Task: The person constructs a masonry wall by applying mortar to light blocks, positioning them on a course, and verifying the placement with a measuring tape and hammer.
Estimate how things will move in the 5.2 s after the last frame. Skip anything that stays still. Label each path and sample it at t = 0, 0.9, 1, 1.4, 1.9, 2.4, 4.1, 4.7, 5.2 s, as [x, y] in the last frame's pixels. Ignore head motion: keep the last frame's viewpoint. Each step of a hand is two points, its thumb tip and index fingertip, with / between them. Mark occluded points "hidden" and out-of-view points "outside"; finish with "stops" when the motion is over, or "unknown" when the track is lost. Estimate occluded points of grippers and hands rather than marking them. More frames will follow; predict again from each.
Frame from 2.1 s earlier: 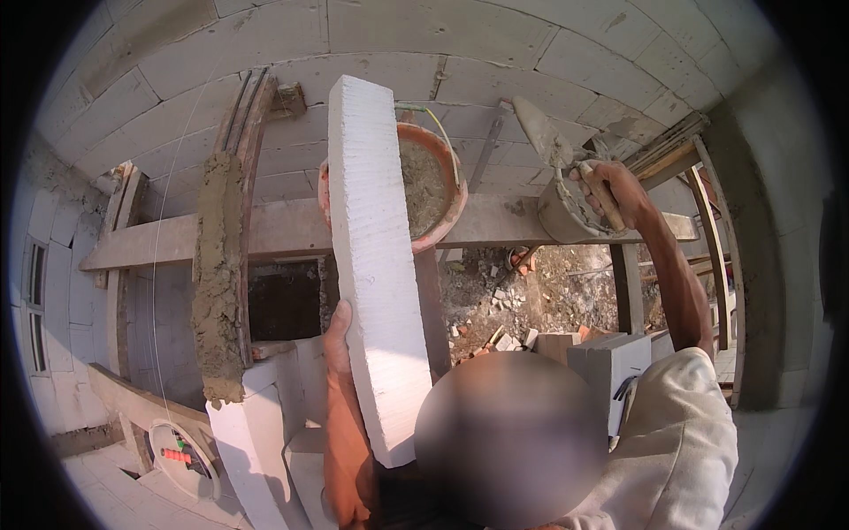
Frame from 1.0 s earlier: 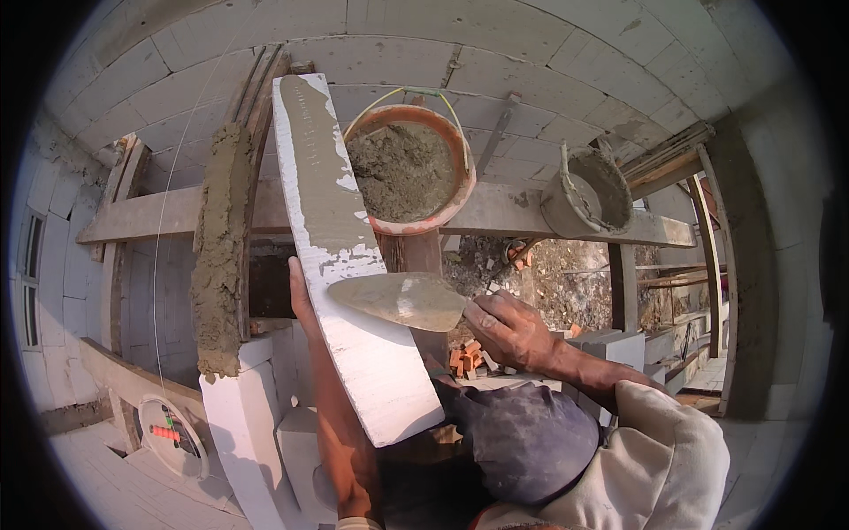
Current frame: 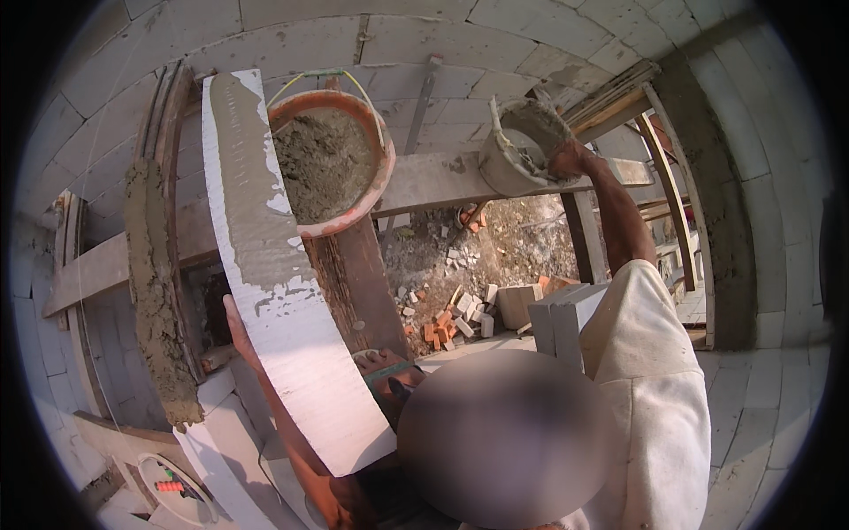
long white masonry block: [269, 278] [311, 261] [285, 278] [280, 272] [269, 231] [282, 278] [320, 374] [361, 388] [367, 392]
wooden-handled trowel: [544, 136] [503, 125] [415, 149] [340, 265] [418, 354] [331, 225] [571, 121] [550, 121] [249, 256]
left hand: [226, 295]/[267, 262] [251, 275]/[295, 239] [242, 280]/[287, 242] [222, 266]/[255, 228] [192, 233]/[220, 198] [221, 295]/[248, 265] [275, 376]/[311, 349] [327, 387]/[352, 354] [323, 386]/[346, 345]
right hand: [562, 167]/[568, 165] [544, 151]/[531, 161] [497, 171]/[477, 180] [428, 284]/[395, 267] [477, 340]/[444, 333] [401, 221]/[369, 207] [578, 138]/[576, 136] [582, 122]/[579, 127] [299, 225]/[305, 233]

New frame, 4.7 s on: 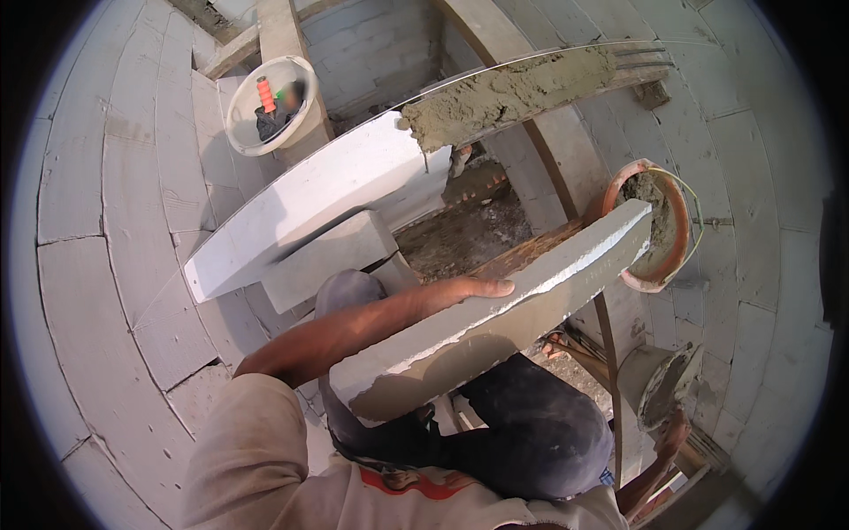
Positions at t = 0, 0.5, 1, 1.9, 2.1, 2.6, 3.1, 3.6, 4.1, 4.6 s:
long white masonry block: [501, 311] [503, 319] [513, 321] [517, 322] [516, 322] [512, 323] [506, 324] [519, 301] [520, 208] [459, 115]
wooden-handled trowel: [677, 388] [611, 209] [364, 163] [448, 145] [440, 140] [371, 180] [500, 174] [688, 267] [660, 263] [659, 263]
left hand: [508, 285]/[521, 295] [517, 285]/[534, 290] [524, 291]/[533, 295] [525, 295]/[536, 301] [525, 295]/[537, 302] [524, 293]/[539, 292] [526, 294]/[535, 303] [521, 283]/[537, 292] [509, 224]/[517, 191] [450, 153]/[443, 98]
right hand: [681, 413]/[676, 412] [653, 257]/[637, 254] [431, 183]/[417, 163] [485, 200]/[499, 192] [476, 195]/[491, 185] [422, 235]/[432, 231] [566, 216]/[568, 205] [685, 306]/[685, 302] [667, 287]/[674, 272] [660, 292]/[669, 277]

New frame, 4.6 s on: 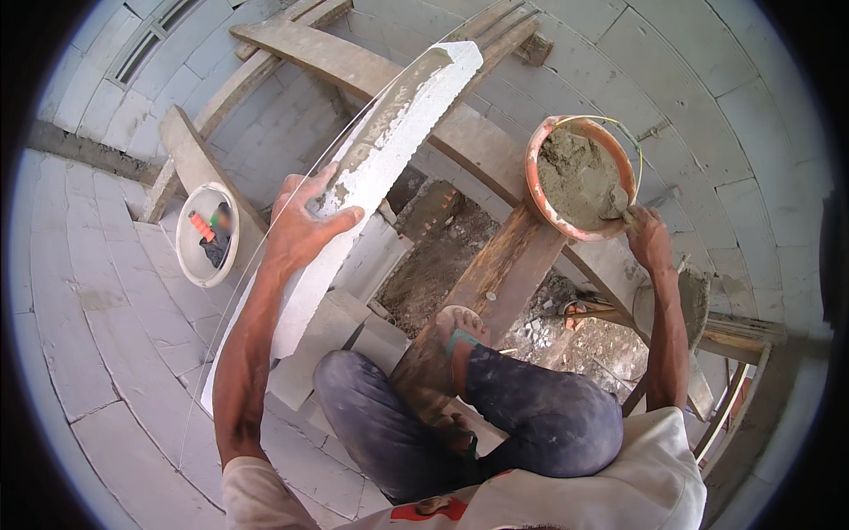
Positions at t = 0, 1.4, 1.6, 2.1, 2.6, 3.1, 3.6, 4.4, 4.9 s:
long white masonry block: [352, 179] [342, 169] [351, 177] [354, 183] [356, 183] [354, 185] [363, 154] [344, 165] [344, 165]
wooden-handled trowel: [614, 203] [624, 218] stops
left hand: [357, 217]/[333, 169] [356, 201]/[336, 147] [341, 223]/[299, 164] [292, 316]/[238, 268] [288, 309]/[241, 263] [284, 311]/[238, 266] [301, 291]/[265, 249] [353, 347]/[352, 345] [369, 353]/[366, 336]
right hand: [628, 228]/[631, 209] [532, 150]/[533, 122] [440, 117]/[423, 85] [400, 128]/[340, 114] [404, 125]/[346, 114] [400, 129]/[341, 119] [474, 303]/[469, 277] [511, 464]/[514, 459] [571, 475]/[583, 476]

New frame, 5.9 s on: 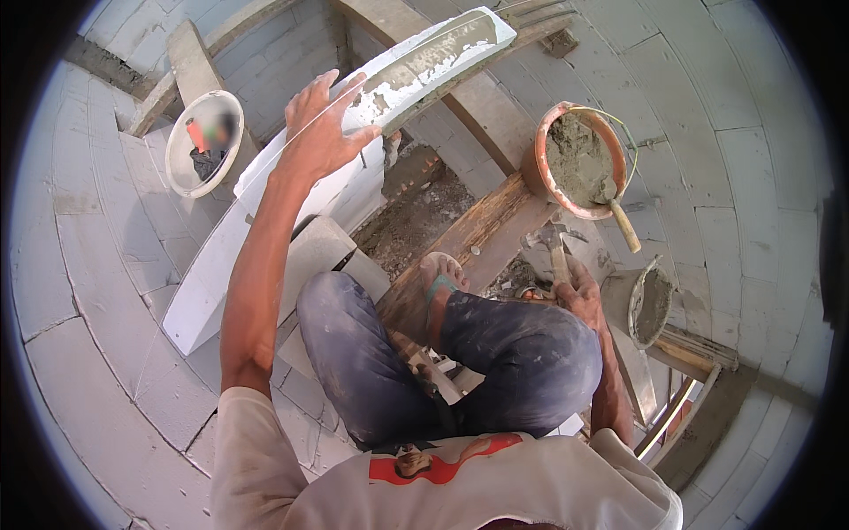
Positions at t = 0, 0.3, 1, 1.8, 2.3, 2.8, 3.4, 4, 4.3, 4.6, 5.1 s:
long white masonry block: [365, 103] [365, 99] [365, 105] [354, 118] [357, 106] stops
claw hammer: [558, 258] [487, 88] [456, 64] [423, 86] [384, 106] [367, 116] [362, 117] [385, 97] [402, 86] [406, 87] [484, 173]
left hand: [367, 129]/[358, 79] [383, 118]/[380, 79] [383, 117]/[379, 79] [308, 185]/[297, 118] [305, 195]/[297, 141] [305, 195]/[297, 139] [306, 197]/[297, 142] [297, 199]/[291, 139] [300, 200]/[293, 142] [298, 202]/[291, 142] [296, 197]/[294, 136]
right hand: [555, 286]/[560, 262] [497, 125]/[500, 78] [469, 94]/[463, 49] [439, 123]/[421, 76] [417, 138]/[387, 94] [407, 148]/[374, 104] [403, 149]/[367, 105] [415, 135]/[394, 84] [425, 127]/[411, 75] [427, 126]/[415, 75] [485, 208]/[491, 165]

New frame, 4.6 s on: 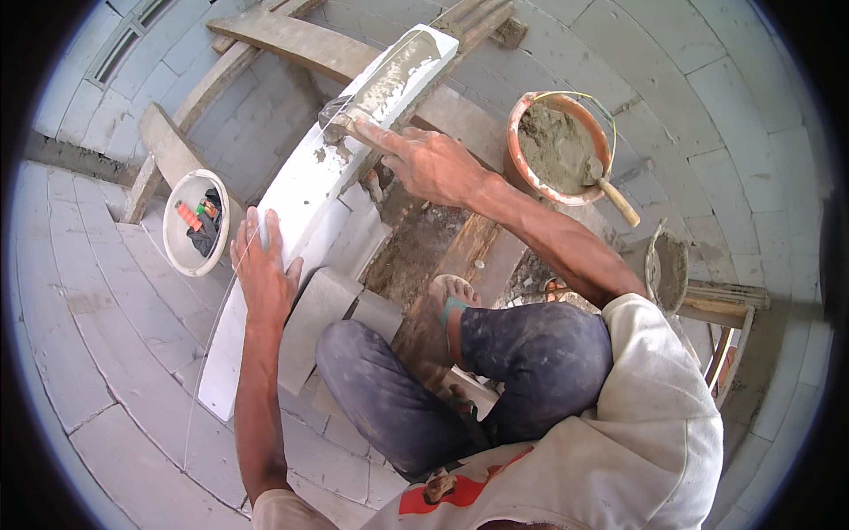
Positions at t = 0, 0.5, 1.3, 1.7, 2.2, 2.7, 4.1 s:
claw hammer: [361, 131] [461, 192] [494, 246] stops
yellow and black tape measure: hidden hidden hidden [574, 463] [587, 462] [488, 270] outside
left hand: [294, 263]/[271, 211] [291, 259]/[272, 204] [316, 325]/[310, 297] [341, 315]/[342, 314] [359, 326]/[356, 312] [499, 301]/[464, 239] outside
right hand: [392, 164]/[365, 119] [470, 226]/[464, 183] [506, 287]/[510, 258] [619, 417]/[640, 412] [582, 459]/[585, 455] [497, 260]/[484, 248] [444, 56]/[443, 53]

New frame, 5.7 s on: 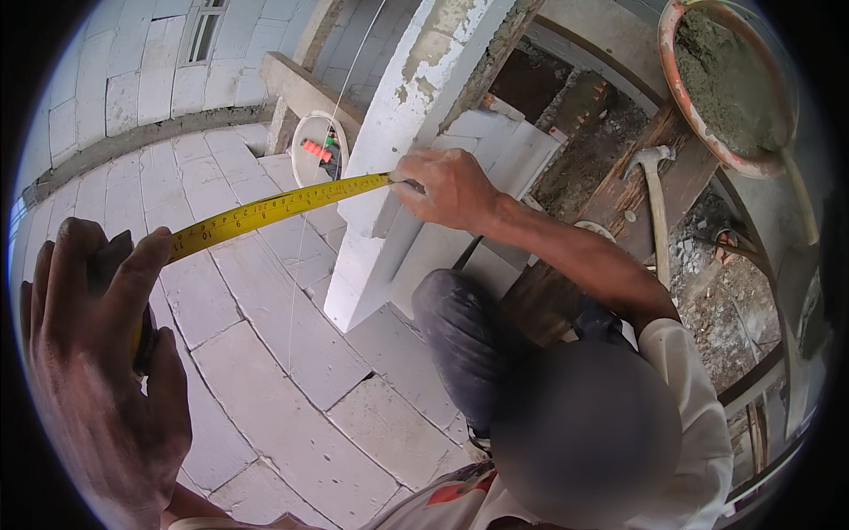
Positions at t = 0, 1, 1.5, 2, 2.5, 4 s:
yellow and black tape measure: [137, 325] [136, 330] [123, 320] [118, 330] [141, 377] [407, 291]
left hand: [135, 358]/[138, 243] [155, 345]/[160, 263] [133, 327]/[159, 262] [140, 337]/[136, 280] [166, 372]/[162, 305] [432, 301]/[397, 266]
right hand: [400, 184]/[409, 180] [387, 195]/[396, 192] [390, 196]/[392, 189] [385, 195]/[388, 187] [411, 214]/[413, 208] [661, 216]/[674, 205]

